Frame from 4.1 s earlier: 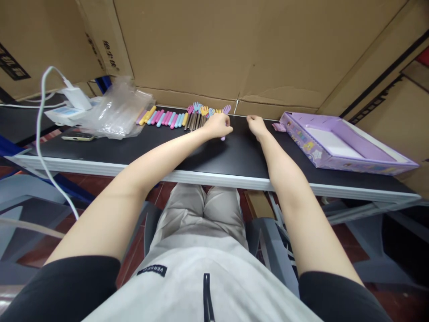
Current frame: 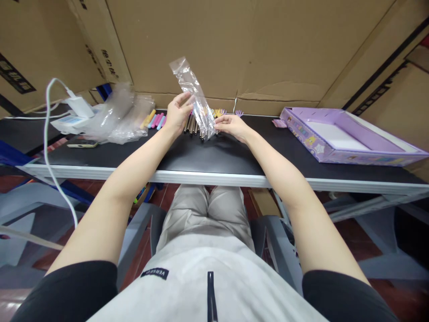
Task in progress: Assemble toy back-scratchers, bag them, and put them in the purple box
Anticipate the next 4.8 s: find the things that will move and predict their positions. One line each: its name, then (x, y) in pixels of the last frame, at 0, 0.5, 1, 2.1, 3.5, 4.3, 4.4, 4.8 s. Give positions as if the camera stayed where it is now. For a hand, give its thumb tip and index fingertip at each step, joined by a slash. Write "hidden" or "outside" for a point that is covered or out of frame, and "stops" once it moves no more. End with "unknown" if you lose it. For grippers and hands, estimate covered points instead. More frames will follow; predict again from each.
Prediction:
long clear plastic bag: (195, 98) (187, 91) (191, 114) (191, 119) (194, 119) (193, 120) stops
left hand: (199, 102)/(193, 91) (169, 78)/(175, 88) (169, 97)/(163, 95) (171, 111)/(165, 102) (164, 109)/(161, 107) (194, 114)/(188, 103) (204, 121)/(200, 105) (219, 128)/(217, 112)
right hand: (208, 129)/(214, 123) (224, 116)/(220, 116) (223, 119)/(217, 119) (228, 126)/(220, 128) (233, 126)/(233, 123) (227, 125)/(230, 123) (227, 124)/(229, 123) (222, 122)/(227, 122)

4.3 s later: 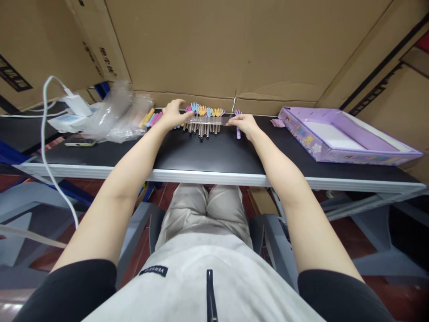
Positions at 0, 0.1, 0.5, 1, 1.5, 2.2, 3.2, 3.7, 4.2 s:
purple toy back-scratcher: (238, 124) (238, 124) (238, 124) (238, 124) (238, 124) (238, 124) (240, 124) (242, 123) (250, 117)
left hand: (193, 114)/(187, 102) (203, 120)/(199, 104) (218, 128)/(216, 112) (209, 121)/(212, 115) (214, 124)/(216, 122) (214, 124)/(216, 124) (208, 126)/(212, 125) stops
right hand: (226, 124)/(228, 123) (225, 123)/(228, 122) (221, 121)/(226, 121) (219, 123)/(225, 121) (217, 127)/(219, 125) (216, 123)/(219, 123) (240, 132)/(242, 127) (246, 130)/(250, 125) (252, 125)/(254, 122)

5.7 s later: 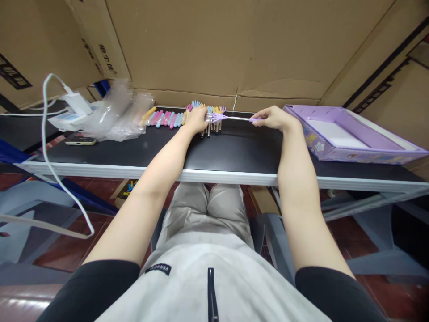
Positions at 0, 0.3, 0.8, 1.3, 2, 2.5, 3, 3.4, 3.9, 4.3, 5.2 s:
purple toy back-scratcher: (239, 118) (237, 119) (235, 121) (234, 120) (236, 120) (236, 120) (229, 120) (222, 122) (217, 123) (215, 122) (212, 123)
left hand: (205, 122)/(208, 118) (207, 124)/(209, 117) (209, 124)/(211, 120) (209, 124)/(211, 120) (209, 124)/(211, 121) (210, 125)/(212, 120) (217, 125)/(216, 122) (215, 126)/(217, 123) stops
right hand: (247, 126)/(248, 123) (242, 126)/(246, 125) (238, 126)/(242, 126) (239, 127)/(245, 126) (241, 125)/(248, 126) (241, 124)/(247, 124) (236, 127)/(241, 126) (229, 128)/(237, 127) (223, 129)/(230, 126) (221, 128)/(228, 125) (226, 131)/(231, 128)

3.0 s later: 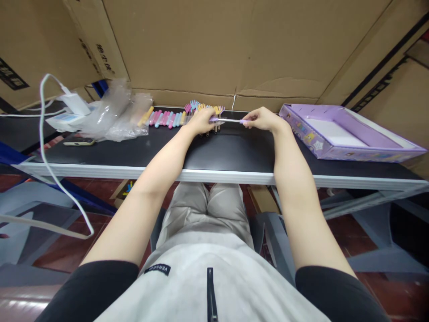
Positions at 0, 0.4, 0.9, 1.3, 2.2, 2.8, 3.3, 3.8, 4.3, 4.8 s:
purple toy back-scratcher: (228, 120) (221, 121) (215, 122) (214, 121) (211, 122) (214, 118) (214, 119) (211, 119) (209, 120) (210, 115)
long clear plastic bag: (186, 119) (186, 119) (186, 120) (186, 119) (186, 120) (187, 118) (188, 118) (188, 119) (191, 118) (194, 115)
left hand: (216, 124)/(215, 122) (214, 126)/(216, 122) (211, 124)/(215, 121) (211, 123)/(216, 122) (212, 124)/(217, 124) (219, 124)/(220, 119) (220, 127)/(216, 126) (221, 124)/(222, 125) (217, 129)/(216, 112) (202, 120)/(204, 111)
right hand: (235, 126)/(240, 125) (228, 127)/(235, 126) (222, 129)/(229, 125) (220, 128)/(227, 124) (225, 130)/(230, 127) (227, 124)/(231, 122) (228, 122)/(231, 122) (225, 124)/(229, 124) (220, 124)/(228, 125) (226, 122)/(229, 121)

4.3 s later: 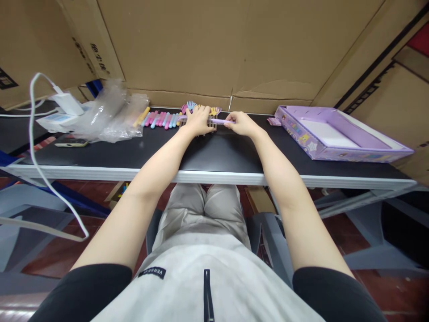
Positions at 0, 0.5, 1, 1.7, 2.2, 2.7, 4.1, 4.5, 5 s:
purple toy back-scratcher: (206, 121) (207, 116) (205, 116) (203, 117) (201, 116) (199, 116) (197, 116) (196, 116) (195, 120)
left hand: (213, 129)/(212, 113) (198, 121)/(201, 112) (197, 120)/(200, 117) (195, 118)/(198, 114) (199, 118)/(203, 116) (200, 118)/(203, 114) (199, 118)/(203, 114) (198, 120)/(204, 115) (198, 122)/(202, 119)
right hand: (216, 125)/(224, 125) (222, 123)/(226, 122) (219, 123)/(225, 122) (222, 121)/(228, 123) (224, 117)/(229, 121) (221, 116)/(228, 116) (223, 122)/(223, 122) (222, 122)/(222, 124) (220, 124)/(223, 127)

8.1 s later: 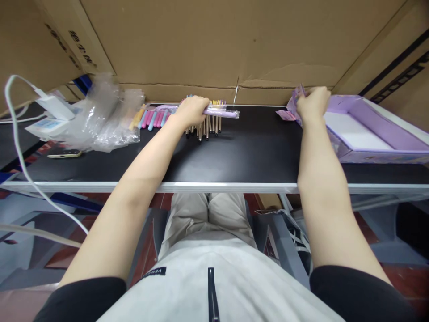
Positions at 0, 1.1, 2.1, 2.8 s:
purple toy back-scratcher: (200, 112) (212, 119) (203, 121) (197, 119)
long clear plastic bag: (198, 112) (212, 119) (203, 120) (196, 118)
small pink-purple card: (298, 97) (282, 85) (253, 99) (251, 100)
left hand: (202, 115)/(207, 112) (211, 125)/(220, 122) (201, 127)/(211, 120) (197, 122)/(207, 115)
right hand: (289, 92)/(291, 99) (284, 87)/(284, 86) (252, 102)/(252, 107) (249, 101)/(251, 108)

